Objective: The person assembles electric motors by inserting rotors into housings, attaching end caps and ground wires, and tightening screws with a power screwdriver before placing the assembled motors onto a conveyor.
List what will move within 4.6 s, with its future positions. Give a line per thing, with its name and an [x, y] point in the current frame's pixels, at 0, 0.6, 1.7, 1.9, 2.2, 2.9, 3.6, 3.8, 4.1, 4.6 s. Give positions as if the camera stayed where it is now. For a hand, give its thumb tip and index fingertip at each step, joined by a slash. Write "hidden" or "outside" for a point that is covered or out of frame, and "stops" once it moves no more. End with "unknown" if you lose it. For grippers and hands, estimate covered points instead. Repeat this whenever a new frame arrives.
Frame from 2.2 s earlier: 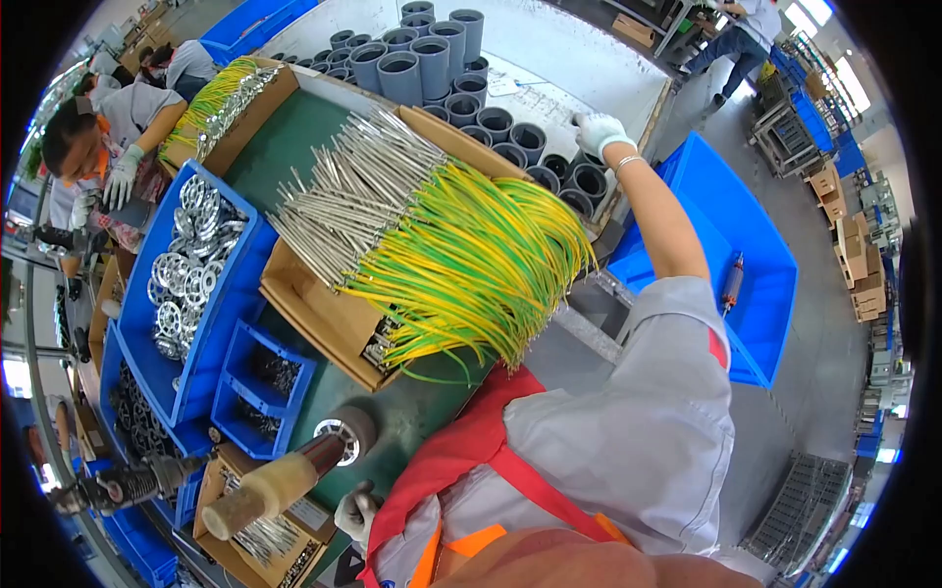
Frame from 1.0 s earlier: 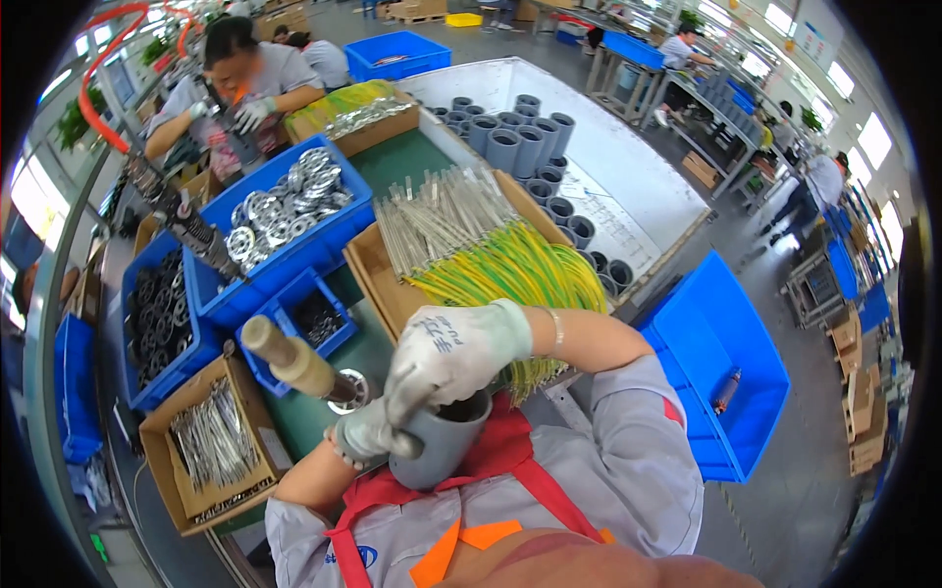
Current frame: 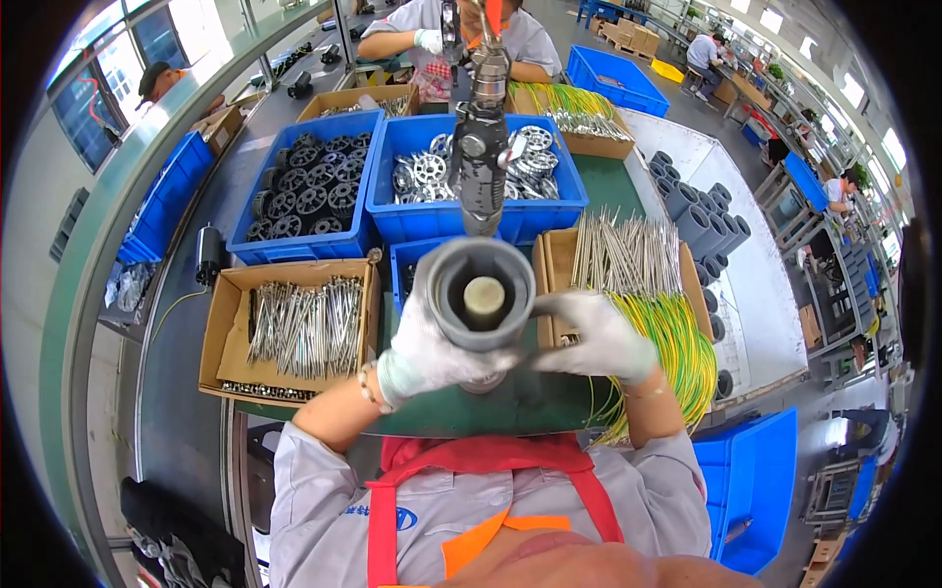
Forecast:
grey cylindrical motor housing: [480, 294] [490, 353] stops
beige guide sleeve tool: [483, 300] [544, 269] [523, 251] stops
copper-wound rotor with steel shaft: [490, 356] [490, 356] [506, 358] [510, 362] [509, 364] [508, 358] [493, 345] stops
left hand: [509, 361]/[480, 253] [504, 396]/[480, 326] [494, 399]/[473, 337] [490, 401]/[473, 335] [488, 404]/[472, 336] [491, 404]/[464, 338] [449, 402]/[437, 365] [447, 402]/[443, 367] [434, 402]/[428, 366] [325, 224]/[319, 209]
right hand: [538, 355]/[528, 297] [586, 244]/[575, 226] [495, 413]/[499, 317] [498, 396]/[498, 327] [497, 385]/[497, 327] [498, 274]/[485, 256] [487, 265]/[486, 257] [493, 265]/[494, 260] [534, 302]/[520, 291] [528, 338]/[505, 328]

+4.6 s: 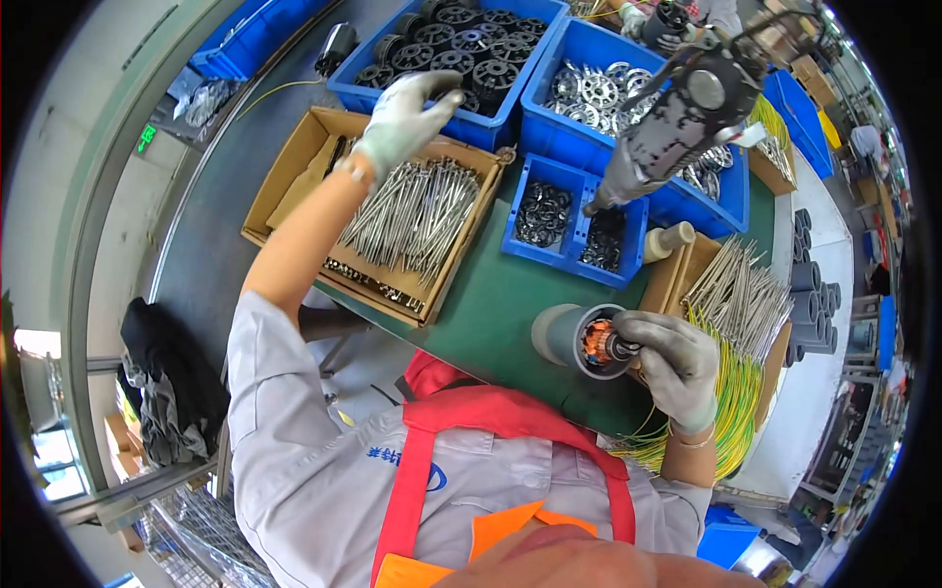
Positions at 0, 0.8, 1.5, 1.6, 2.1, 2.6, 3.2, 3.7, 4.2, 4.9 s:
black spoked end cap: hidden [596, 269] [649, 343] [650, 344] [677, 352] [662, 363] [644, 374] [641, 375] [643, 377] [651, 361]
left hand: [460, 98]/[456, 77] [567, 299]/[662, 241] [592, 370]/[617, 316] [591, 370]/[619, 315] [595, 369]/[620, 306] [549, 230]/[553, 223] [607, 218]/[611, 212] [607, 200]/[607, 194] [577, 246]/[581, 233] [582, 235]/[582, 227]
right hand: [643, 353]/[629, 331] [619, 336]/[676, 242] [629, 372]/[690, 315] [630, 373]/[688, 316] [650, 376]/[717, 328] [648, 369]/[693, 345] [635, 375]/[685, 345] [632, 377]/[683, 345] [632, 376]/[684, 348] [636, 370]/[684, 343]

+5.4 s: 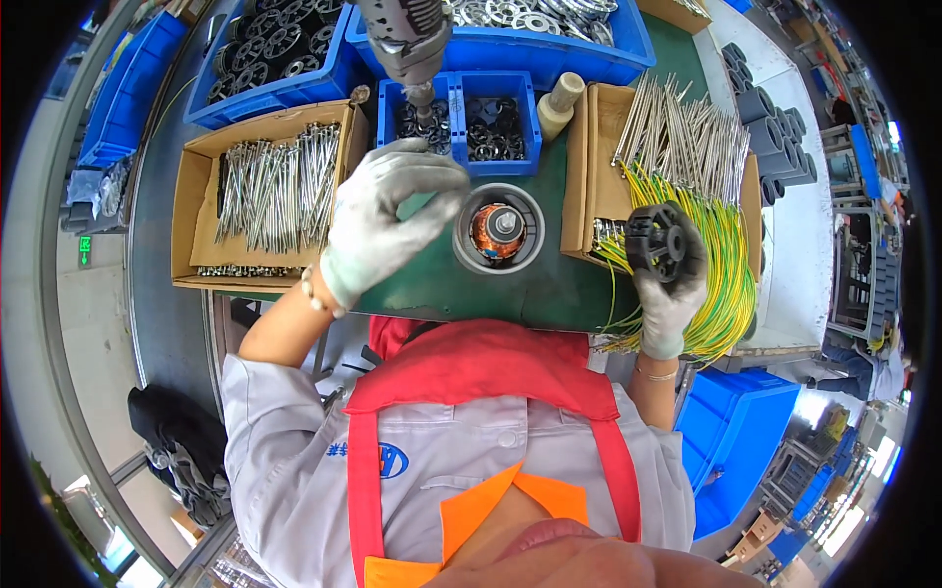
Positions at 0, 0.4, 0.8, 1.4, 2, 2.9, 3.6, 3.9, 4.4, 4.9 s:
copper-wound rotor with steel shaft: [499, 229] [499, 229] [499, 229] [499, 229] [514, 226] [504, 223] [504, 223] [504, 223] [519, 220] [524, 228]
black spoked end cap: [658, 243] [622, 227] [571, 202] [504, 218] [490, 229] [502, 225] [502, 225] [502, 225] [510, 225] [508, 230]
long steel bolt with washer: hidden hidden hidden hidden hidden [260, 162] [421, 95] [510, 110] [596, 137] [510, 185]
long bolt with yellow-green ground wire: hidden hidden hidden hidden hidden hidden [674, 132] [659, 203] [585, 274] [497, 253]
left hand: [453, 207]/[457, 181] [467, 230]/[489, 207] [506, 265]/[504, 202] [453, 257]/[452, 150] [500, 246]/[502, 191] [263, 173]/[277, 171] [428, 127]/[446, 90] [496, 171]/[517, 133] [514, 295]/[503, 157] [509, 300]/[508, 171]
right hand: [633, 266]/[679, 219] [600, 282]/[650, 177] [553, 256]/[591, 160] [507, 290]/[520, 177] [490, 280]/[516, 191] [720, 141]/[714, 121] [679, 146]/[666, 148] [712, 257]/[702, 227] [680, 308]/[654, 269] [574, 304]/[548, 250]

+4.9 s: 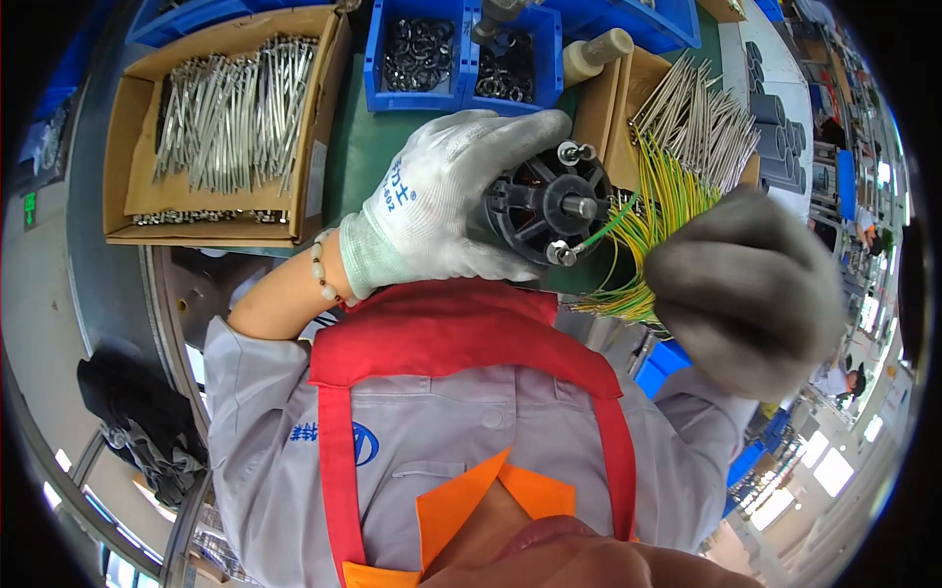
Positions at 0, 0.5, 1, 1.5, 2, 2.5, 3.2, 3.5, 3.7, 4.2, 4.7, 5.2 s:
grey cylindrical motor housing: [530, 209] [532, 214] [533, 214] [529, 210] [530, 203] [535, 206] [531, 217] [540, 215] [532, 200] [510, 108] [504, 114] [504, 125]
copper-wound rotor with steel shaft: [577, 206] [583, 219] [584, 215] [579, 211] [569, 207] [575, 224] [586, 231] [582, 216] [566, 197] hidden hidden hidden
black spoked end cap: [553, 203] [548, 209] [547, 205] [544, 202] [546, 198] [554, 210] [557, 223] [553, 210] [550, 195] hidden hidden hidden
long steel bolt with washer: [577, 153] [571, 160] [577, 159] [572, 156] [558, 146] [559, 155] [563, 136] [563, 142] [562, 146] hidden hidden hidden
long bolt with yellow-green ground wire: [571, 250] [559, 263] [563, 269] [560, 266] [550, 256] [558, 266] [564, 271] [562, 263] [550, 243] [630, 70] [646, 96] [648, 107]
left hand: [527, 276]/[557, 127] [528, 269]/[547, 142] [534, 285]/[565, 129] [533, 281]/[562, 127] [521, 285]/[546, 113] [571, 293]/[547, 133] [576, 285]/[569, 159] [568, 290]/[562, 132] [566, 265]/[544, 113] [577, 23]/[555, 12] [578, 19]/[552, 3] [581, 28]/[557, 20]
right hand: [655, 328]/[650, 268] [564, 289]/[572, 248] [566, 289]/[570, 249] [570, 294]/[573, 240] [553, 301]/[559, 247] [621, 227]/[597, 176] [582, 198]/[565, 146] [582, 177]/[573, 138] [654, 174]/[646, 133] [463, 165]/[532, 96] [459, 163]/[516, 94] [459, 169]/[519, 96]

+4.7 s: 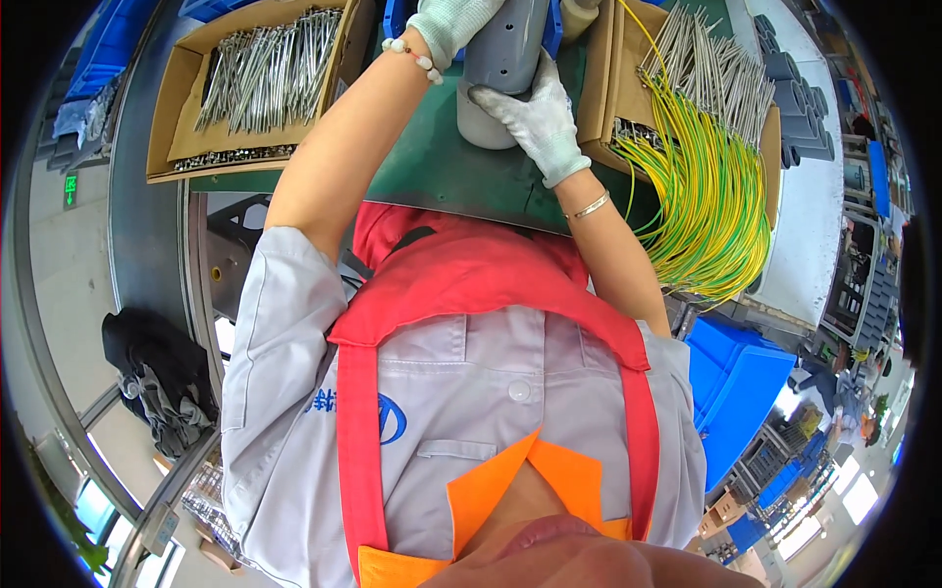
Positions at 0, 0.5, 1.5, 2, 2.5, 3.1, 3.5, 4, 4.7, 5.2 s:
grey cylindrical motor housing: [508, 44] [507, 51] [510, 51] [513, 62] [507, 71] [527, 79] [526, 76] [508, 75] [518, 77] [518, 77]
black spoked end cap: hidden hidden hidden hidden outside [536, 70] [533, 66] [504, 61] [522, 68] [522, 69]
long bolt with yellow-green ground wire: [636, 21] [638, 26] [627, 16] [621, 18] [585, 20] [547, 111] [543, 103] [540, 104] stops
left hand: outside outside outside outside [552, 13]/outside [583, 141]/[517, 18] [577, 131]/[507, 17] [568, 111]/[508, 7] [562, 125]/[501, 21] [566, 126]/[497, 14]

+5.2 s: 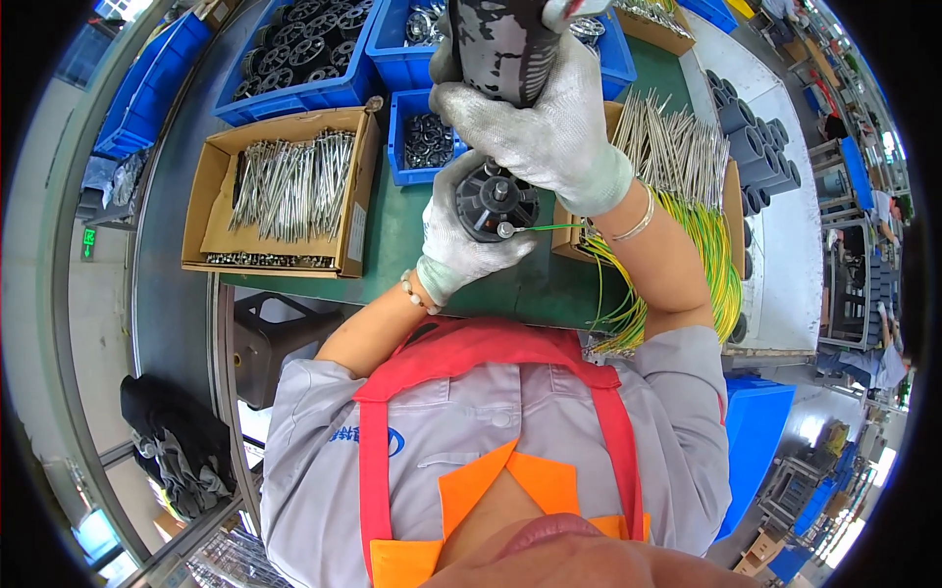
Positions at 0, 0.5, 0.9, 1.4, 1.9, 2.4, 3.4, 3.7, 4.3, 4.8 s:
grey cylindrical motor housing: [493, 206] hidden hidden hidden [487, 223] [493, 165] [494, 206] [492, 204] [442, 200] [207, 308]
copper-wound rotor with steel shaft: [500, 190] hidden hidden hidden hidden hidden [503, 190] [501, 189] [357, 94] hidden
black spoked end cap: [496, 198] hidden hidden hidden [466, 181] [502, 97] [497, 198] [497, 197] [381, 123] [168, 310]
long bolt with yellow-green ground wire: [508, 229] hidden hidden hidden [503, 195] [546, 100] [503, 231] [503, 229] [389, 118] [173, 303]
hanging power screwdriver: [503, 47] [489, 116] [396, 69] [349, 99] [519, 11] [602, 113] [537, 61] [531, 36] outside outside
left hand: [534, 240]/[473, 153] [520, 237]/[486, 162] [506, 241]/[484, 180] [458, 235]/[438, 198] [492, 193]/[478, 160] [525, 96]/[526, 95] [532, 248]/[482, 152] [527, 251]/[482, 153] [431, 200]/[430, 116] [201, 301]/[166, 289]
right hand: [444, 94]/[432, 47] [449, 216]/[442, 111] [449, 198]/[437, 96] [456, 235]/[408, 141] [496, 106]/[471, 4] [573, 26]/[587, 17] [488, 8]/[493, 8] [487, 69]/outside [517, 266]/[511, 252] [459, 249]/[450, 200]

